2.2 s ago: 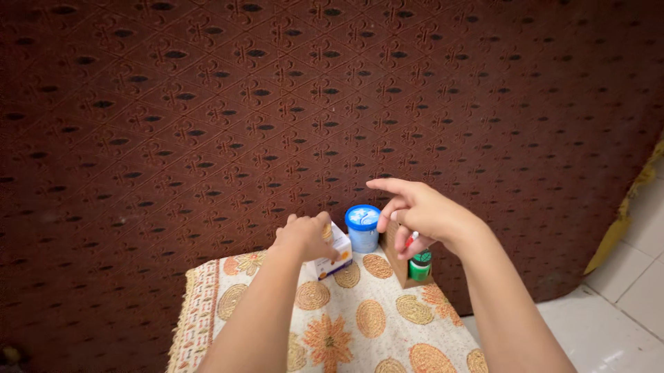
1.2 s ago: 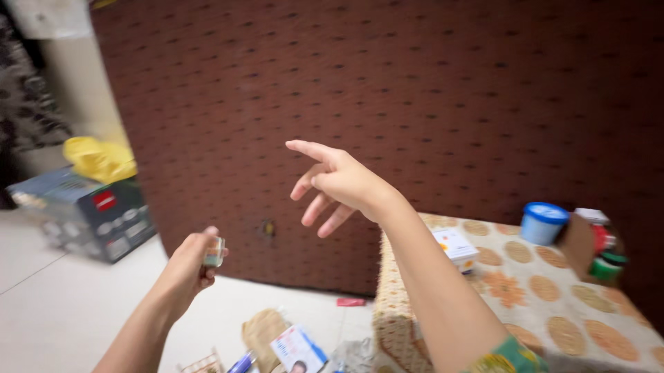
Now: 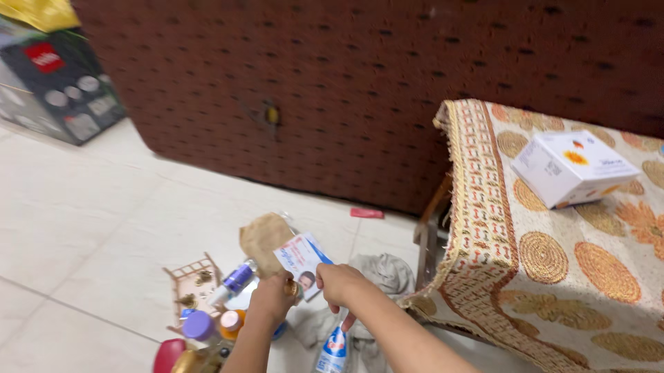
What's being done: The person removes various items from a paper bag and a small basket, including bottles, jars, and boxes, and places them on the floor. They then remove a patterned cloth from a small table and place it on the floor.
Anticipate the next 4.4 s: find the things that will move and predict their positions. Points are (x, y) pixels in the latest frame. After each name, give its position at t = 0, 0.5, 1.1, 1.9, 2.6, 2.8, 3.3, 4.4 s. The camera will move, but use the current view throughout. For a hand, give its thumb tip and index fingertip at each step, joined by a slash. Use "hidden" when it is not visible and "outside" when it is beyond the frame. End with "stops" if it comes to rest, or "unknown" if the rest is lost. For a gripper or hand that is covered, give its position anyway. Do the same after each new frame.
small glass jar with gold lid: (292, 289) (305, 284) stops
white box with sunflower print: (573, 168) (573, 168) (573, 168) (401, 145) (273, 254) (280, 252) (296, 256) hidden
left hand: (295, 300)/(291, 279) (307, 288)/(305, 279) (352, 186)/(333, 156) (450, 172)/(406, 115) (273, 278)/(248, 245) (281, 274)/(255, 238) (309, 251)/(290, 213) outside
right hand: (337, 299)/(323, 286) (334, 284)/(324, 285) (419, 151)/(407, 108) outside (318, 236)/(299, 210) (329, 242)/(317, 227) (353, 249)/(343, 236) outside

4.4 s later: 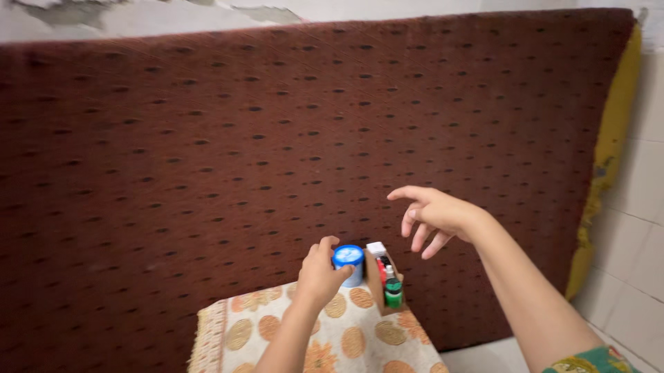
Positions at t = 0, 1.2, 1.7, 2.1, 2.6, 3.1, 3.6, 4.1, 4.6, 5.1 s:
light blue tub with blue lid: (349, 264) outside outside outside outside outside hidden hidden hidden hidden
brown semicircular holder: (380, 283) (380, 283) (380, 283) (380, 283) (380, 283) (380, 283) (380, 283) (380, 283) (368, 275) (360, 272)
small green bottle: (393, 293) (393, 293) (393, 293) (393, 293) (393, 293) (393, 293) (393, 293) (393, 293) (393, 293) (367, 285)
red sachet: (381, 269) (381, 269) (381, 269) (381, 269) (381, 269) (381, 269) (381, 269) (381, 269) (381, 269) (356, 258)
small white and teal carton: (377, 250) (377, 250) (377, 250) (377, 250) (377, 250) (377, 250) (377, 250) (377, 250) (377, 250) (356, 242)
small white dropper bottle: (389, 273) (389, 273) (389, 273) (389, 273) (389, 273) (389, 273) (389, 273) (389, 273) (389, 273) (364, 264)
left hand: (351, 270)/(336, 243) outside outside outside outside outside outside (322, 278)/(295, 252) (370, 271)/(360, 266) (361, 272)/(350, 268)
right hand: (411, 217)/(393, 199) (102, 305)/(52, 303) outside outside outside outside outside (404, 220)/(387, 203) (432, 239)/(418, 228) (386, 254)/(375, 230)

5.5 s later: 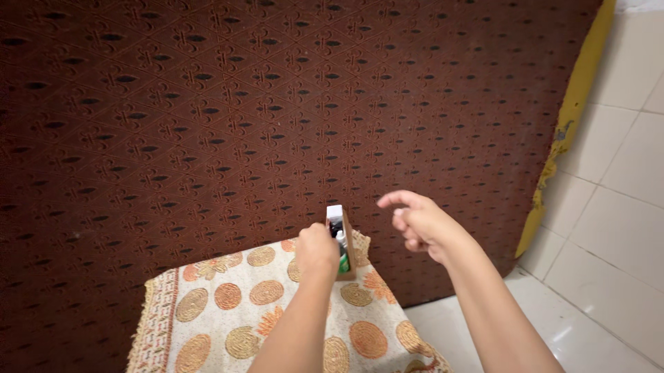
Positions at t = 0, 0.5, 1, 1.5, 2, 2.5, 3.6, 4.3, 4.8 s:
brown semicircular holder: (340, 249) (256, 309) (243, 322) (243, 322) (243, 322) (243, 322) (243, 322) (243, 322) (258, 306)
small green bottle: (343, 262) (213, 327) (181, 336) (154, 346) stops
red sachet: (292, 255) (226, 291) (214, 301) (214, 301) (188, 266) hidden hidden hidden (212, 296)
black hair claw clip: (336, 228) (241, 282) (225, 298) (225, 298) (225, 298) (230, 290) (221, 294) hidden hidden
small white and teal carton: (334, 213) (259, 269) (250, 282) (250, 282) (250, 282) (250, 282) (250, 282) (250, 282) (257, 261)
small white dropper bottle: (340, 238) (298, 266) (227, 313) stops
left hand: (330, 240)/(324, 240) (216, 297)/(225, 290) (199, 339)/(198, 321) (188, 314)/(176, 294) (172, 270)/(176, 263) (228, 301)/(231, 286) (225, 273)/(220, 288) (227, 291)/(256, 259) (250, 269)/(268, 247)
right hand: (396, 218)/(382, 205) (338, 238)/(328, 224) (284, 255)/(279, 233) (288, 287)/(267, 271) (315, 283)/(296, 271) (309, 283)/(296, 282) (306, 307)/(289, 277) (316, 285)/(299, 285) (298, 307)/(295, 267)

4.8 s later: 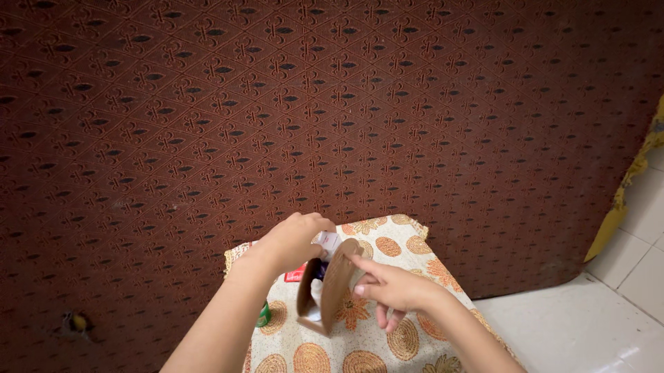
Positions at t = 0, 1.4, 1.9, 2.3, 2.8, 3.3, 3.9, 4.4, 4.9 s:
brown semicircular holder: (330, 287) (322, 285) (325, 285) (325, 285) (325, 285) (325, 285) (325, 285) (329, 264) (342, 236)
small white and teal carton: (328, 243) (323, 224) (304, 205) (288, 246) stops
small bottle with dark blue cap: (321, 270) (321, 270) (321, 270) (306, 256) (289, 239) (273, 260) (274, 279) (274, 295) (274, 295)
small white dropper bottle: (316, 291) (316, 291) (316, 291) (316, 291) (316, 291) (316, 291) (307, 249) outside outside
left hand: (320, 251)/(335, 231) (325, 219)/(323, 203) (296, 214)/(299, 188) (323, 275)/(319, 260) (290, 243)/(279, 235) (282, 265)/(280, 253) (297, 246)/(287, 236) (316, 266)/(308, 262) (329, 276)/(321, 263)
right hand: (363, 290)/(356, 252) (347, 293)/(344, 257) (357, 299)/(351, 254) (400, 279)/(375, 244) (379, 287)/(360, 283) (363, 298)/(349, 301) (378, 300)/(353, 281) (375, 283)/(365, 253) (449, 256)/(439, 224)

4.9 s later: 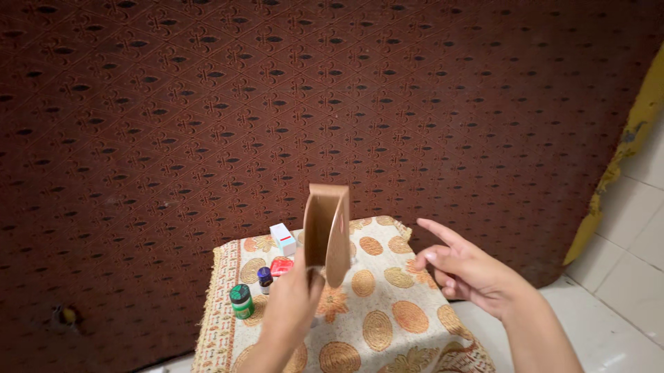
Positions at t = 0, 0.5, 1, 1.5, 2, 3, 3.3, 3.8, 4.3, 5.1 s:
brown semicircular holder: (327, 232) (162, 281) outside outside outside stops
small green bottle: (242, 301) (242, 301) (242, 301) (242, 301) (242, 301) (167, 357) outside outside outside outside
small bottle with dark blue cap: (265, 278) (265, 278) (265, 278) (265, 278) (265, 278) (250, 278) (146, 340) outside outside outside
left hand: (317, 272)/(310, 260) (131, 291)/(127, 292) outside outside outside (257, 286)/(256, 270) (136, 336)/(140, 335) outside outside outside
right hand: (428, 254)/(422, 225) (301, 204)/(291, 167) outside outside outside (296, 243)/(273, 211) (233, 261)/(212, 226) outside outside outside

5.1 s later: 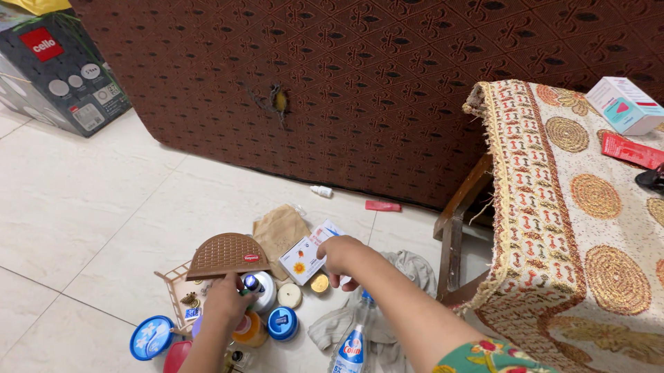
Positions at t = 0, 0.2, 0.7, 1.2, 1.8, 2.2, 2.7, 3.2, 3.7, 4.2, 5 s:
red sachet: (632, 151) (632, 151) (632, 151) (632, 151) (632, 151) (632, 151) (632, 151) (632, 151) (632, 151) (632, 151) (648, 159)
black hair claw clip: (652, 180) (652, 180) (652, 180) (584, 143) (509, 101) (453, 71) (195, 263) (288, 277) (286, 280) hidden hidden
clear glass bottle with black cap: outside outside outside outside outside (494, 105) (212, 279) (295, 294) (316, 297) hidden hidden
left hand: (253, 295)/(237, 284) (255, 289)/(236, 279) (280, 170)/(255, 146) (625, 191)/(643, 145) outside (484, 94)/(469, 66) (210, 268)/(202, 258) (296, 283)/(289, 276) (294, 282)/(291, 276) (381, 153)/(373, 143) (578, 175)/(581, 166)
right hand: (337, 267)/(316, 252) (335, 279)/(312, 259) (412, 172)/(373, 128) outside outside unknown

